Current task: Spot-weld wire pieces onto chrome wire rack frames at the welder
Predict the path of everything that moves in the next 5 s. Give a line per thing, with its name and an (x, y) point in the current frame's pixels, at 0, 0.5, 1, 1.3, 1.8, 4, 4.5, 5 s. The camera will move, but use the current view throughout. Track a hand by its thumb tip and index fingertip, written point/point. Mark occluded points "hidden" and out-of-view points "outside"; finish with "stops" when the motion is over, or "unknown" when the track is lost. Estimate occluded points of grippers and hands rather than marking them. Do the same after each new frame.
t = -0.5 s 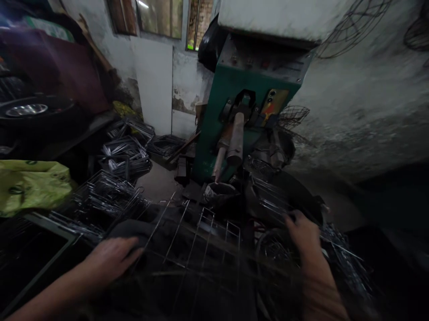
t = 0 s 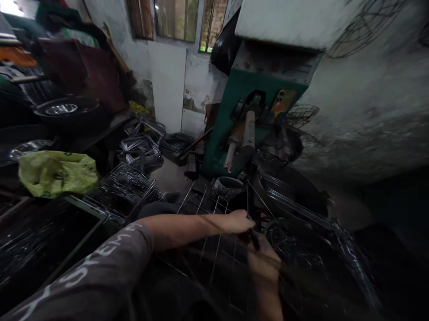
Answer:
chrome wire grid panel: (204, 232) (204, 232) (208, 238) (209, 236) (206, 238) (215, 235) (211, 238) (213, 234)
rectangular chrome wire frame: (258, 223) (251, 241) (207, 239) (208, 238) (207, 240) (215, 236) (212, 238) (213, 234)
left hand: (253, 220)/(255, 230) (206, 256)/(210, 253) (179, 215)/(180, 206) (181, 214)/(180, 207) (179, 213)/(179, 202) (192, 193)/(192, 198) stops

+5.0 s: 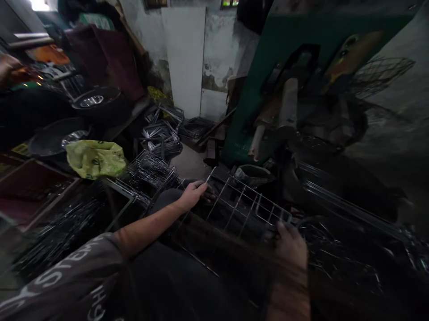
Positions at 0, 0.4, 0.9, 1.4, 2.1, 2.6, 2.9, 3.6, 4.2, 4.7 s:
chrome wire grid panel: (231, 227) (227, 224) (228, 223) (227, 220) (229, 218) (227, 208) (230, 207) (234, 204) (245, 209) (243, 207)
rectangular chrome wire frame: (231, 229) (227, 225) (228, 224) (227, 221) (229, 220) (227, 209) (231, 208) (234, 206) (245, 211) (243, 208)
small U-shaped wire piece: (269, 212) (246, 200) (246, 196) (245, 194) (244, 191) (240, 177) (243, 172) (241, 168) (261, 174) (260, 172)
left hand: (209, 183)/(209, 189) (206, 182)/(207, 188) (207, 182)/(207, 189) (205, 182)/(207, 189) (199, 181)/(201, 186) (195, 172)/(198, 178) (198, 166)/(200, 173) (199, 165)/(201, 172) (220, 164)/(220, 172) (222, 162)/(222, 170)
right hand: (284, 226)/(282, 229) (254, 207)/(258, 211) (254, 203)/(255, 206) unknown

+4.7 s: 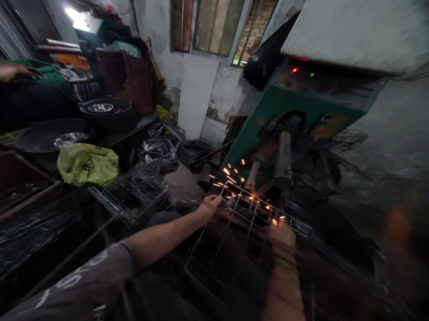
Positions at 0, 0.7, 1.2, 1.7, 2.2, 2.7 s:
chrome wire grid panel: (241, 245) (232, 259) (241, 265) (237, 263) (230, 253) (232, 251)
rectangular chrome wire frame: (241, 247) (231, 261) (241, 267) (237, 265) (230, 254) (232, 252)
small U-shaped wire piece: (260, 210) (258, 224) (262, 230) (261, 231) (254, 220) (253, 219)
left hand: (226, 195)/(225, 202) (217, 221)/(214, 222) (220, 222)/(215, 226) (218, 222)/(216, 227) (215, 220)/(214, 226) (215, 222)/(214, 228)
right hand: (276, 223)/(273, 226) outside unknown

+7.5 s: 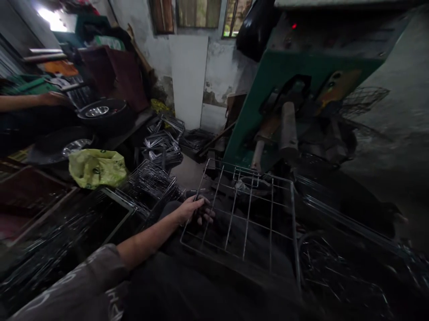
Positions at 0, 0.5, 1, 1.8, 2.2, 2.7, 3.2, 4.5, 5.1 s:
chrome wire grid panel: (241, 218) (241, 222) (243, 219) (242, 217) (246, 212) (253, 203) (255, 202) (241, 154) (243, 150)
rectangular chrome wire frame: (241, 220) (241, 223) (243, 221) (242, 218) (246, 214) (253, 205) (255, 204) (241, 155) (243, 151)
small U-shaped wire piece: (246, 178) (243, 177) (247, 180) (247, 182) (255, 178) (260, 168) (261, 169) hidden hidden
long narrow wire loop: hidden hidden hidden (243, 219) (246, 212) (252, 201) (252, 198) (245, 152) (246, 148)
left hand: (204, 199)/(206, 203) (204, 200)/(207, 204) (207, 203)/(209, 204) (206, 204)/(208, 206) (211, 195)/(213, 198) (218, 185)/(220, 189) (219, 185)/(222, 189) (221, 151)/(221, 154) (223, 148)/(223, 151)

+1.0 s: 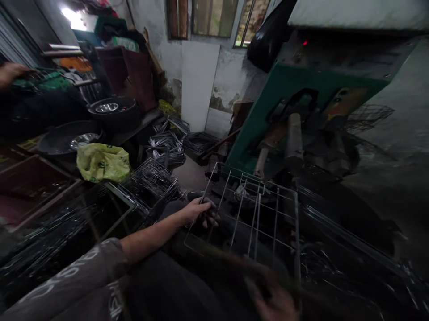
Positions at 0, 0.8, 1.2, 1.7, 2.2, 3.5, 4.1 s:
chrome wire grid panel: (246, 223) (245, 220) (249, 216) (256, 208) (258, 207) (246, 160) (248, 156)
rectangular chrome wire frame: (246, 225) (245, 222) (249, 218) (256, 210) (258, 209) (246, 161) (248, 157)
small U-shaped wire piece: (252, 185) (252, 187) (260, 184) (265, 174) (266, 175) hidden hidden
long narrow wire loop: hidden (245, 224) (248, 217) (255, 206) (256, 203) (251, 158) (252, 154)
left hand: (211, 204)/(212, 206) (210, 205)/(212, 208) (216, 197)/(217, 200) (223, 188)/(225, 192) (224, 188)/(226, 192) (227, 155)/(227, 158) (229, 152)/(228, 155)

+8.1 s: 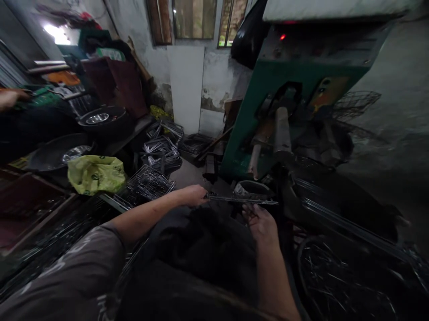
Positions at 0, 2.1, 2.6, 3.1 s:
chrome wire grid panel: (238, 200) (237, 188) stops
rectangular chrome wire frame: (238, 200) (237, 188) stops
left hand: (209, 201)/(202, 201) (211, 191)/(207, 193) stops

